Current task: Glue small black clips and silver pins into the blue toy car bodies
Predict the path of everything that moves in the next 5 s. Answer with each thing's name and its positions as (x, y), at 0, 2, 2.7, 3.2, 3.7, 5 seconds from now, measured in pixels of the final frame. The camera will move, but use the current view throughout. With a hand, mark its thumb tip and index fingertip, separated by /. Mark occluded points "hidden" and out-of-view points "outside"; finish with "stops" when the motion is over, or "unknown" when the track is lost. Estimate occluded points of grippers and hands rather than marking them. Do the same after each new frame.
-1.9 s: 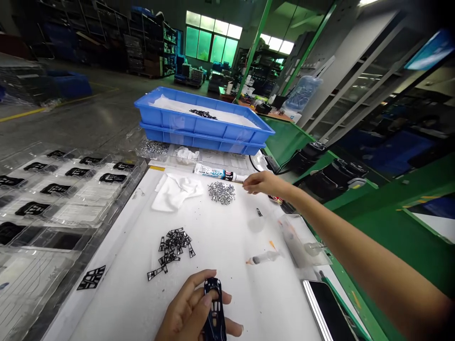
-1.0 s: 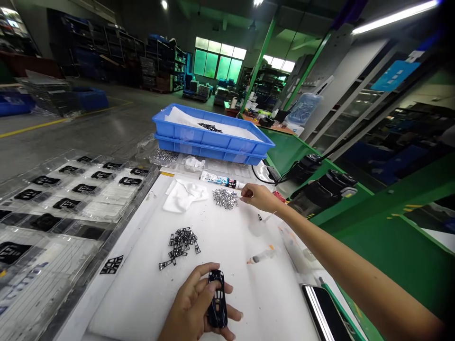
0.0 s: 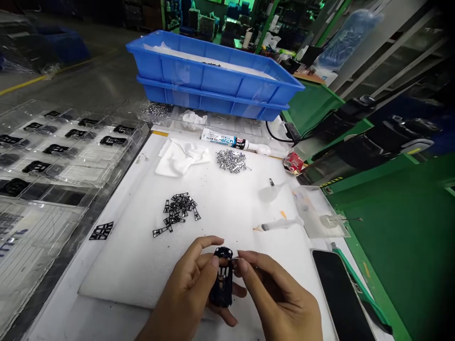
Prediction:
blue toy car body: (222, 277) (212, 272) (211, 269) (211, 269) (210, 268) (211, 273)
white needle-tip glue bottle: (268, 193) hidden (292, 280) (291, 279) (300, 283) (274, 206)
left hand: (224, 251)/(225, 242) (224, 258)/(225, 270) (224, 256)/(226, 268) (224, 256)/(226, 267) (222, 253)/(223, 266) (224, 257)/(225, 277)

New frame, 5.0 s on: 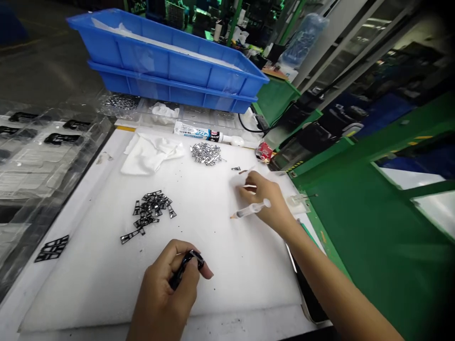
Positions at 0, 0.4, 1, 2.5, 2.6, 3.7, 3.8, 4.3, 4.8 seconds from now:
blue toy car body: (186, 268) (186, 268) (187, 268) (184, 271) (183, 271) (183, 263) (183, 261) (197, 258) (197, 257)
white needle-tip glue bottle: (245, 192) (237, 179) stops
clear syringe with orange tip: (250, 209) (250, 209) (250, 209) (250, 209) (250, 209) (292, 202) (293, 200) (254, 230) (246, 231)
thin metal rod: (308, 197) (307, 196) (231, 242) hidden (341, 189) hidden hidden (300, 198) (300, 198)
right hand: (236, 183)/(241, 175) (316, 193)/(316, 188) (258, 242)/(263, 215) unknown

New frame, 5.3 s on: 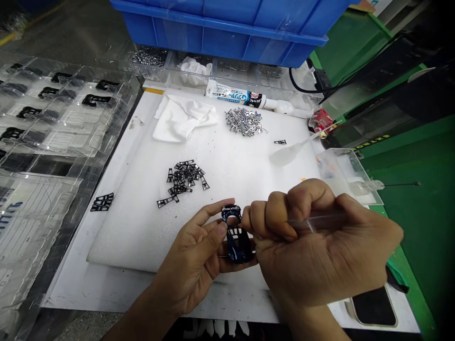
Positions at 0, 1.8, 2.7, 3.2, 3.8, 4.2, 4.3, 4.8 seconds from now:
clear syringe with orange tip: (306, 224) hidden (322, 225) (324, 225) (324, 224) (319, 214) (317, 210) (310, 197)
left hand: (230, 220)/(235, 201) (225, 222)/(233, 198) (226, 223)/(232, 198) (226, 221)/(232, 197) (225, 222)/(232, 197) (226, 220)/(231, 196) (226, 219)/(233, 198) outside

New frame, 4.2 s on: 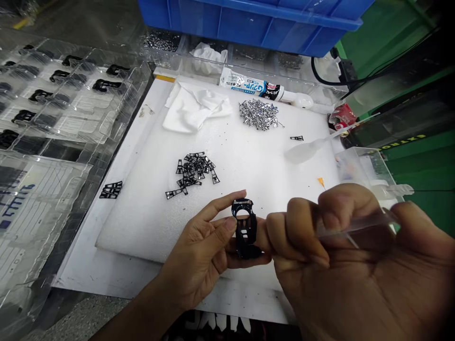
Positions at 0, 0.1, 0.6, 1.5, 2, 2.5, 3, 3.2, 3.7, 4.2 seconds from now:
blue toy car body: (246, 229) (246, 229) (242, 226) (234, 222) (240, 224) (239, 222) (244, 224) (260, 232) (275, 264) (280, 270)
clear syringe with orange tip: (340, 217) (338, 213) (331, 198) stops
small black clip: hidden hidden hidden (271, 192) (249, 227) (241, 222) (246, 225) (257, 232) hidden hidden
small black clip: (215, 177) (215, 177) (214, 177) (224, 164) stops

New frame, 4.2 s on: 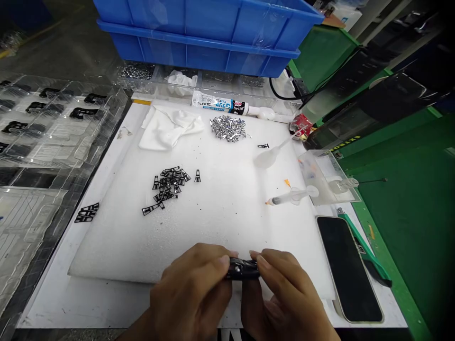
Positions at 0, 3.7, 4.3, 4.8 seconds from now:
blue toy car body: (242, 269) (234, 251) (224, 231) (227, 242)
small silver pin: hidden hidden (238, 239) (233, 221)
left hand: (223, 271)/(237, 268) (245, 239)/(254, 237) (237, 227)/(240, 238) (228, 219)/(225, 205)
right hand: (248, 266)/(248, 255) (268, 256)/(248, 242) (242, 246)/(245, 241) (243, 222)/(244, 225)

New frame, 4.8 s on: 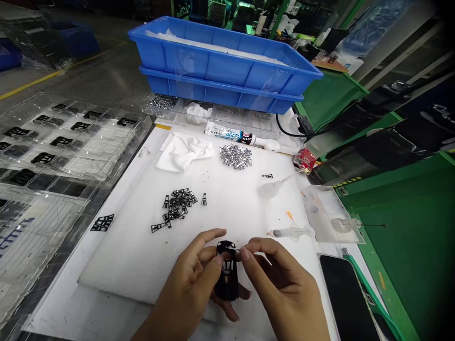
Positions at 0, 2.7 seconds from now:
blue toy car body: (227, 271) (212, 264)
white needle-tip glue bottle: (270, 189) (296, 285)
left hand: (229, 248)/(227, 232) (225, 252)/(229, 263)
right hand: (243, 253)/(244, 255) (281, 251)/(288, 278)

